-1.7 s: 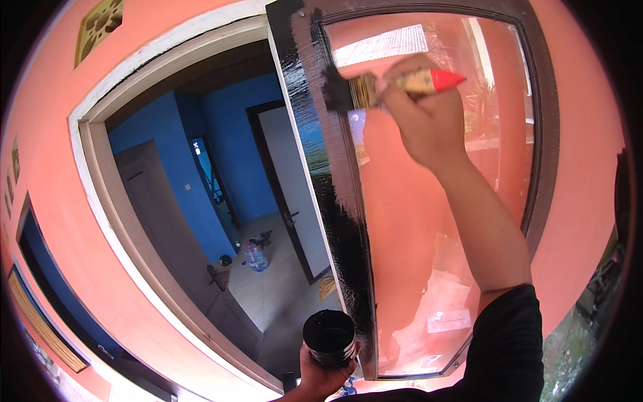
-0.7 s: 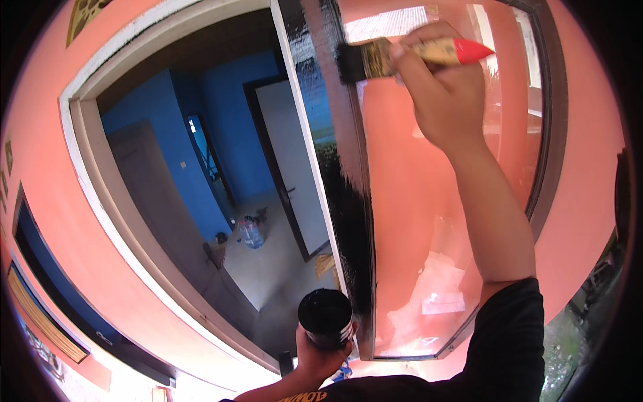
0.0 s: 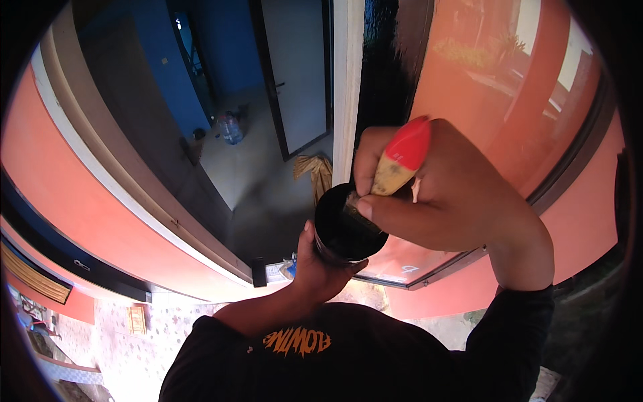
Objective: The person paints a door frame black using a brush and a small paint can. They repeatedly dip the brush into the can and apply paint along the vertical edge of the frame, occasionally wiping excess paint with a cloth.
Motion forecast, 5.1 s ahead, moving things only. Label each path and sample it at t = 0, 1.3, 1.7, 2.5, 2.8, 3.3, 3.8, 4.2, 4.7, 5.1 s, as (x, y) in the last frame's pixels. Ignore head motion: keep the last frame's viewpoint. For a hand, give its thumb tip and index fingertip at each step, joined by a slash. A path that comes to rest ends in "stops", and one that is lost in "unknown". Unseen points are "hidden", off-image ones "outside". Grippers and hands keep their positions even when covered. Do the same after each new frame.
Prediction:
paintbrush with red-tipped handle: (384, 181) (381, 158) (381, 159) (396, 140) (406, 164) (411, 187) (451, 121) (526, 24) (517, 7) (526, 9)
small can of black paint: (350, 225) (353, 220) (352, 216) (353, 210) (353, 207) (347, 210) (345, 189) (347, 201) (343, 209) (343, 211)
left hand: (305, 219)/(347, 212) (305, 215)/(345, 206) (301, 212)/(344, 203) (303, 206)/(345, 200) (302, 205)/(345, 198) (314, 205)/(354, 200) (308, 189)/(355, 182) (312, 200)/(354, 195) (308, 208)/(350, 202) (309, 209)/(350, 203)
right hand: (371, 204)/(382, 193) (370, 165)/(378, 153) (372, 168)/(378, 156) (398, 126)/(400, 122) (398, 176)/(409, 163) (400, 198)/(407, 184) (473, 117)/(466, 114) (531, 34)/(541, 36) (515, 10)/(522, 14) (525, 12)/(534, 17)

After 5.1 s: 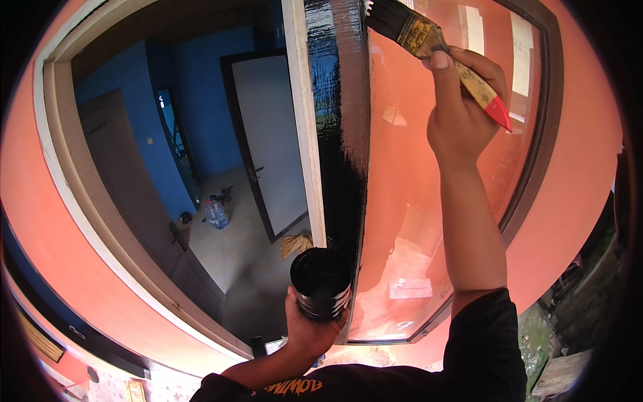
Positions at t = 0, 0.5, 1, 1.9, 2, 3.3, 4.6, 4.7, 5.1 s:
paintbrush with red-tipped handle: (438, 52) (433, 55) (438, 68) (429, 125) (432, 118) (410, 117) (419, 161) (419, 139) (416, 181)
small can of black paint: (321, 283) (319, 283) (319, 283) (318, 289) (318, 290) (315, 293) (311, 294) stops
left hand: (290, 285)/(327, 276) (285, 285)/(327, 276) (290, 285)/(326, 275) (291, 290)/(326, 280) (292, 291)/(326, 281) (291, 294)/(326, 283) (285, 294)/(325, 284) stops
right hand: (436, 58)/(447, 57) (430, 60)/(441, 59) (438, 70)/(446, 71) (422, 125)/(434, 121) (427, 117)/(439, 114) (407, 120)/(417, 120) (417, 161)/(426, 158) (418, 144)/(427, 142) (413, 180)/(422, 175)

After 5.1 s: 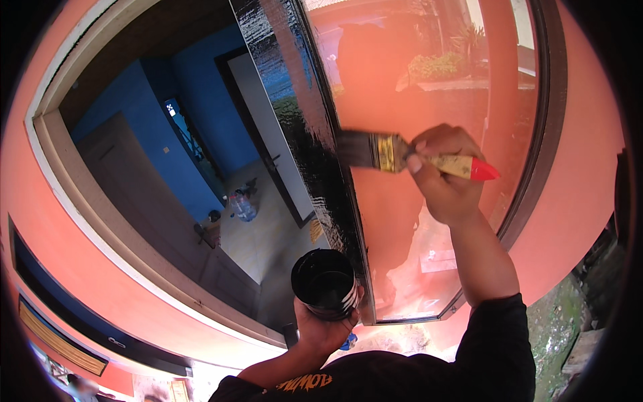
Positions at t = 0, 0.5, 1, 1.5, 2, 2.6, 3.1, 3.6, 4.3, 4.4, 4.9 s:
paintbrush with red-tipped handle: (412, 157) (410, 172) (409, 185) (412, 194) (410, 203) (401, 95) (400, 185) (382, 39) (391, 31) outside (371, 13)
left hand: (298, 286)/(338, 272) (299, 286)/(339, 272) (301, 282)/(341, 270) (301, 281)/(340, 270) (300, 284)/(340, 270) (300, 286)/(339, 273) (302, 283)/(342, 270) (304, 283)/(342, 272) (307, 277)/(342, 266) stops
right hand: (409, 156)/(419, 150) (407, 174)/(417, 169) (403, 186)/(414, 182) (407, 197)/(418, 191) (405, 207)/(415, 204) (394, 104)/(406, 98) (393, 184)/(404, 180) (372, 48)/(386, 44) (381, 26)/(392, 23) outside (363, 16)/(379, 14)

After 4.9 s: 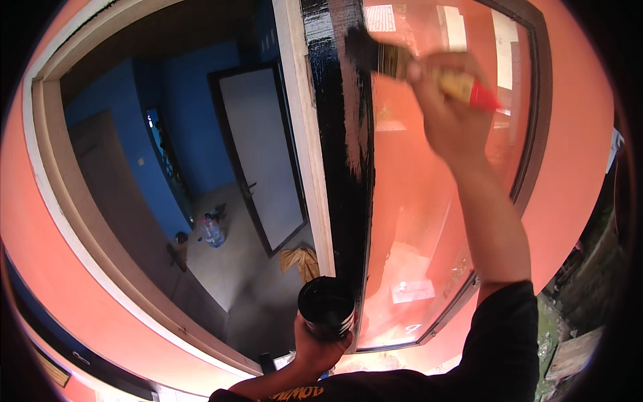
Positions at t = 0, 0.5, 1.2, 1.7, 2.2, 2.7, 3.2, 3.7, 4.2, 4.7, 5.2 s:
paintbrush with red-tipped handle: (418, 69) (428, 36) (429, 90) (369, 289) (307, 342) (280, 361) (270, 374) (262, 385) (265, 382) (258, 363) (264, 342)
small can of black paint: (327, 307) (328, 302) (320, 302) (304, 331) (291, 383) (268, 396) outside outside outside (249, 392) (246, 371)
blue, tan and white striped cloth: (325, 368) (325, 368) (325, 368) (325, 368) (325, 368) (325, 368) (325, 368) (325, 368) (326, 367) (318, 370) (335, 360)
left hand: (301, 305)/(337, 298) (302, 302)/(339, 295) (294, 301)/(331, 294) (316, 342)/(322, 320) (305, 367)/(301, 349) (303, 389)/(285, 364) (277, 389)/(275, 375) (268, 398)/(267, 389) (261, 395)/(262, 387) (260, 366)/(261, 355) (266, 359)/(262, 338)
right hand: (411, 71)/(423, 71) (423, 27)/(431, 32) (421, 90)/(432, 92) (365, 303)/(377, 291) (313, 350)/(312, 341) (296, 367)/(286, 362) (308, 382)/(298, 374) (344, 365)/(348, 360) (340, 372)/(342, 372) (335, 369)/(334, 372) (362, 362)/(359, 356)

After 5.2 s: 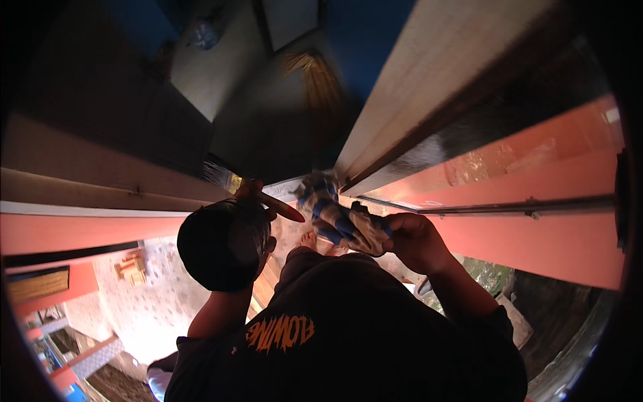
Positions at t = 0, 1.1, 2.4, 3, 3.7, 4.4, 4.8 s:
paintbrush with red-tipped handle: (253, 193) (277, 171) (280, 165) (288, 165) (298, 158) stops
small can of black paint: (225, 244) (238, 207) (248, 202) (252, 204) (262, 197) (260, 196) (256, 201)
blue, tan and white striped cloth: (337, 214) (604, 248) (582, 103) (589, 107) (567, 121) (569, 87) (589, 91)
left hand: (254, 224)/(251, 186) (211, 197)/(263, 161) (217, 194)/(268, 163) (220, 194)/(277, 160) (223, 184)/(287, 154) (226, 183)/(283, 155) (240, 192)/(279, 154)

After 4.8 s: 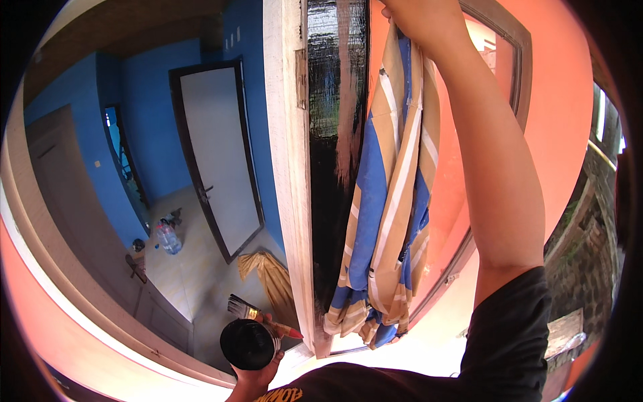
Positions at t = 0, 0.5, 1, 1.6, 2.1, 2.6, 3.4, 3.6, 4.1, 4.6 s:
small can of black paint: (249, 345) (249, 343) (251, 344) (249, 347) (248, 351) (248, 354) stops
blue, tan and white striped cloth: (390, 191) (384, 224) (375, 255) (369, 281) (372, 289) (360, 313) (352, 331) (350, 332) (351, 336) (351, 341)
left hand: (239, 339)/(256, 318) (235, 336)/(259, 318) (233, 335)/(261, 318) (242, 340)/(257, 319) (239, 343)/(256, 320) (245, 348)/(255, 322) (285, 367)/(260, 327) (251, 357)/(253, 319) (284, 365)/(264, 322) (280, 368)/(261, 320)
right hand: outside/(392, 6) (388, 34)/(395, 46) (379, 105)/(383, 112) (377, 162)/(382, 164) (383, 183)/(387, 184) (369, 227)/(374, 230) (359, 267)/(361, 268) (358, 275)/(358, 273) (354, 283)/(354, 279) (353, 298)/(355, 297)

